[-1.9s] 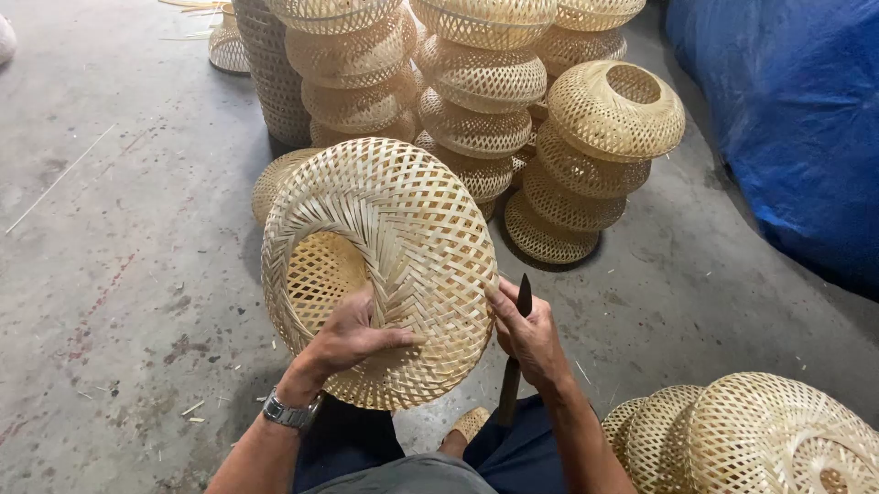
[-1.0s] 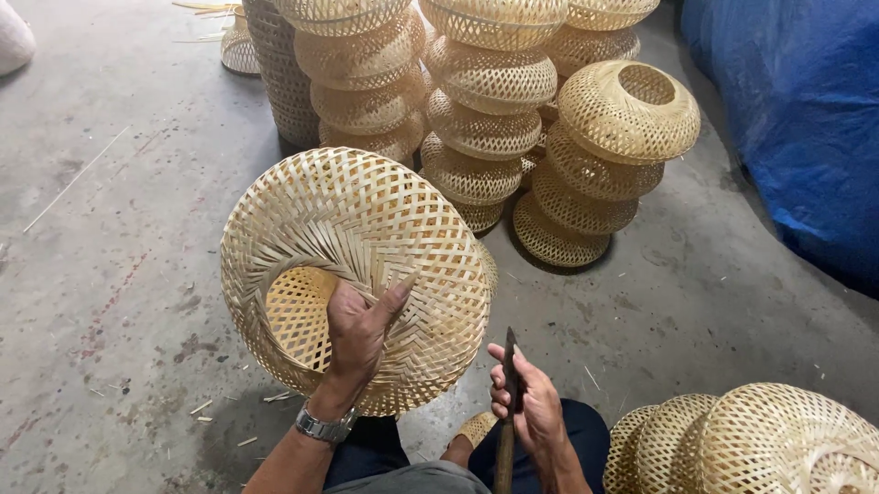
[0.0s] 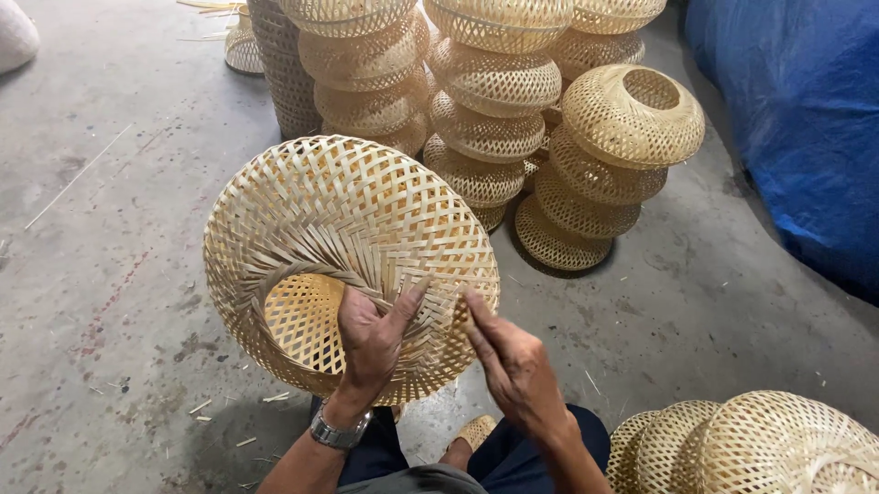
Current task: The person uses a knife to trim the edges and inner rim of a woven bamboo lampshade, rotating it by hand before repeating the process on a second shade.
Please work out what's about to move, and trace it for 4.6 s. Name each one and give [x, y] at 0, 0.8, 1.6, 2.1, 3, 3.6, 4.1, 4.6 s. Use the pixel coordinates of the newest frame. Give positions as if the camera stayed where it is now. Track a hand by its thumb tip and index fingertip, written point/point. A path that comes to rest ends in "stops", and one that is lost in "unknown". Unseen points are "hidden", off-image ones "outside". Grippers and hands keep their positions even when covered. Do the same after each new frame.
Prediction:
round woven bamboo lampshade: [350, 269] [345, 265] [300, 250] [356, 274] [386, 272] [395, 275] [393, 266] [384, 266]
dark-bladed knife with wooden handle: [515, 348] [515, 343] [564, 368] [557, 358] [535, 362] [520, 372] [541, 359] [575, 354]
left hand: [419, 289]/[412, 269] [422, 300]/[408, 285] [428, 308]/[421, 290] [414, 296]/[406, 278] [406, 297]/[407, 289] [389, 265]/[395, 257] [400, 275]/[400, 244] [386, 284]/[388, 255]
right hand: [470, 332]/[471, 289] [479, 324]/[513, 263] [475, 325]/[498, 257] [487, 325]/[472, 290] [507, 306]/[512, 284] [476, 336]/[494, 290] [526, 322]/[538, 277] [503, 324]/[518, 263]

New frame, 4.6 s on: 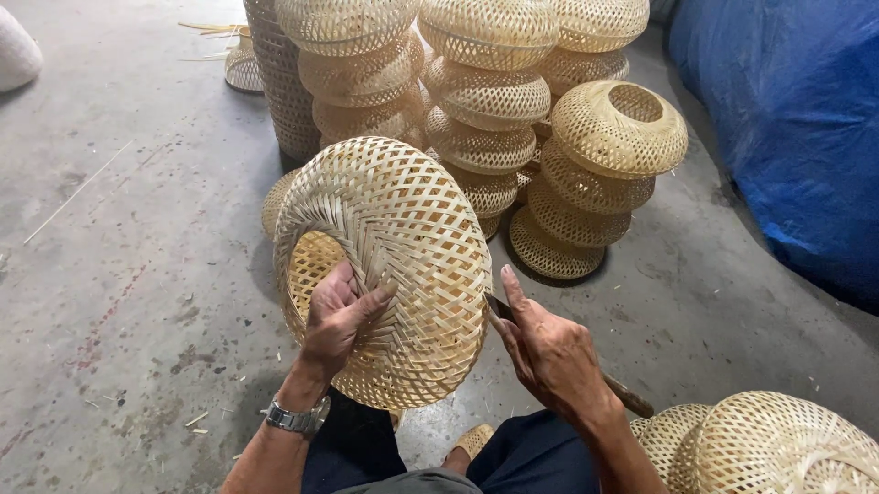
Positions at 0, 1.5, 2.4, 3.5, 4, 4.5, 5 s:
round woven bamboo lampshade: [382, 272] [386, 309] [410, 303] [420, 319] [426, 310] [431, 322] [441, 316]
dark-bladed knife with wooden handle: [567, 354] [594, 370] [538, 369] [586, 362] [539, 371] [569, 364] [611, 367]
left hand: [384, 289]/[385, 261] [393, 268]/[399, 262] [375, 253]/[397, 251] [385, 258]/[411, 264] [377, 255]/[405, 257] [389, 262]/[415, 268] [410, 280]/[428, 265]
right hand: [498, 326]/[510, 267] [531, 343]/[527, 307] [478, 339]/[485, 282] [594, 307]/[604, 275] [497, 347]/[514, 286] [489, 349]/[484, 315] [589, 309]/[599, 276]

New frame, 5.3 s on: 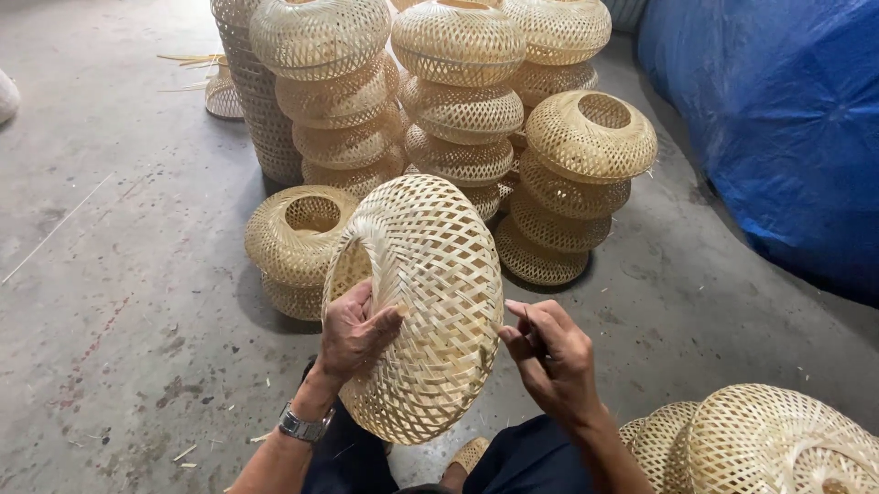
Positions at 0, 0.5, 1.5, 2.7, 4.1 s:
round woven bamboo lampshade: [413, 307] [390, 304] [359, 297] [349, 311] [353, 307]
dark-bladed knife with wooden handle: [547, 364] [525, 354] [501, 383] [487, 371] hidden
left hand: [395, 310]/[401, 288] [397, 335]/[388, 299] [416, 368]/[381, 343] [395, 306]/[403, 305] [391, 302]/[395, 290]
right hand: [502, 330]/[511, 301] [474, 331]/[484, 309] [466, 320]/[464, 302] [438, 341]/[444, 330] [497, 338]/[510, 300]

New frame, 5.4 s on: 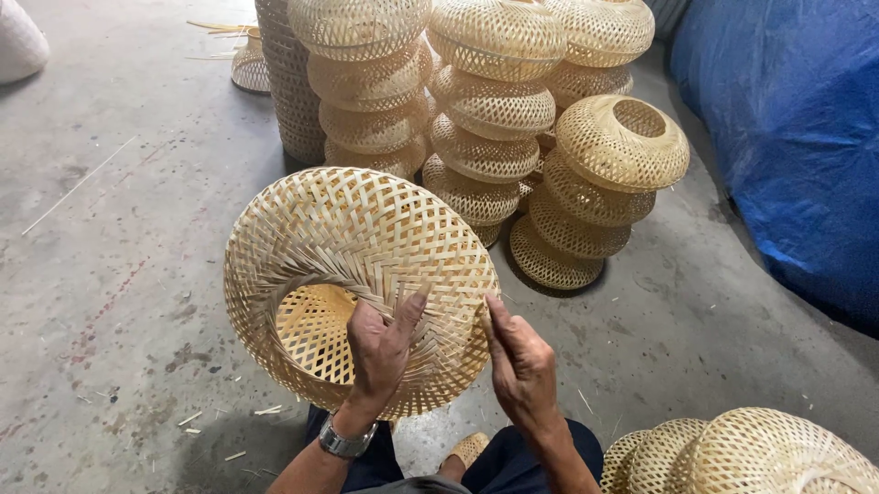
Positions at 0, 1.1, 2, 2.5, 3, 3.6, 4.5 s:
round woven bamboo lampshade: [361, 291] [357, 290] [361, 296] [381, 298] [391, 292] [383, 279] [385, 267]
dark-bladed knife with wooden handle: [515, 368] [550, 373] [511, 376] [535, 360] [529, 372] [532, 367] [536, 359]
left hand: [420, 299]/[407, 317] [423, 296]/[429, 296] [417, 297]/[423, 313] [423, 302]/[429, 305] [440, 327]/[439, 321] [438, 308]/[441, 300] [445, 345]/[439, 317]
right hand: [488, 328]/[490, 293] [474, 342]/[454, 301] [457, 342]/[479, 278] [503, 321]/[520, 290] [478, 351]/[527, 299] [483, 321]/[527, 272] [490, 312]/[494, 279]

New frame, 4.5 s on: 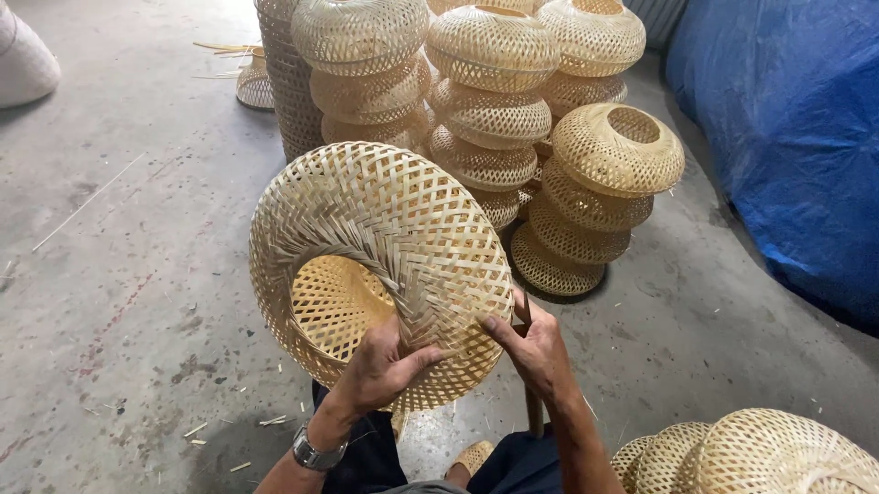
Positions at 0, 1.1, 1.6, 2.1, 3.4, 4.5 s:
round woven bamboo lampshade: [380, 276] [368, 290] [369, 294] [374, 310] [384, 272] [389, 278]
dark-bladed knife with wooden handle: [530, 365] [518, 398] [508, 381] [501, 400] [513, 366] [529, 349]
left hand: [440, 352]/[434, 324] [434, 342]/[434, 327] [431, 383]/[410, 366] [399, 329]/[406, 325] [417, 302]/[418, 297] [434, 304]/[441, 290]
right hand: [485, 318]/[489, 286] [484, 356]/[501, 321] [460, 341]/[477, 302] [462, 361]/[474, 327] [470, 331]/[494, 288] [485, 300]/[503, 268]

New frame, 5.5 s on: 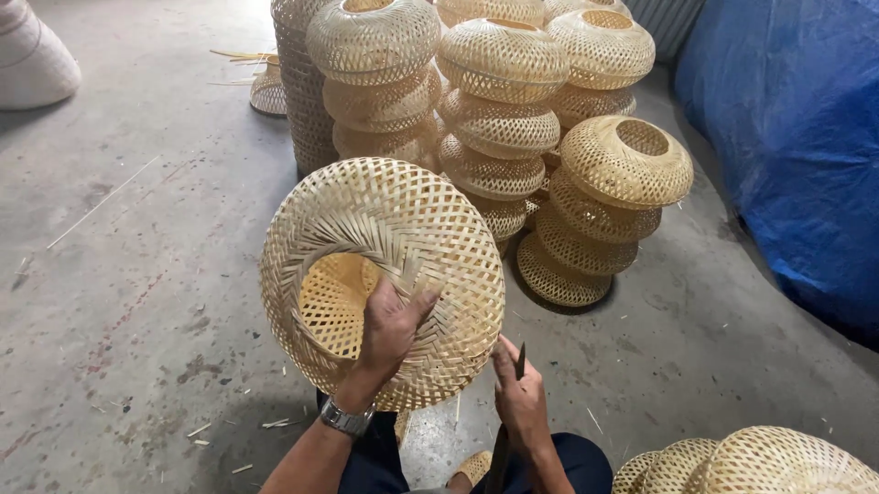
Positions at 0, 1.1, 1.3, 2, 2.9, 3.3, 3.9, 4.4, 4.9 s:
round woven bamboo lampshade: [382, 283] [407, 316] [413, 320] [426, 328] [462, 285] [506, 315] [478, 311] [490, 347] [421, 326]
dark-bladed knife with wooden handle: [508, 419] [529, 395] [536, 398] [537, 423] [517, 442] [704, 336] [658, 346] [600, 375] [547, 402]
left hand: [434, 290]/[431, 267] [455, 400]/[439, 383] [460, 410]/[445, 370] [464, 308]/[459, 328] [497, 291]/[486, 316] [333, 366]/[335, 341] [355, 345]/[317, 291] [430, 343]/[384, 273] [289, 328]/[317, 313]
right hand: [500, 351]/[491, 336] [487, 358]/[523, 328] [494, 366]/[520, 347] [503, 397]/[534, 379] [531, 387]/[510, 411] [668, 371]/[615, 358] [654, 329]/[615, 334] [606, 343]/[573, 332] [534, 361]/[549, 322]

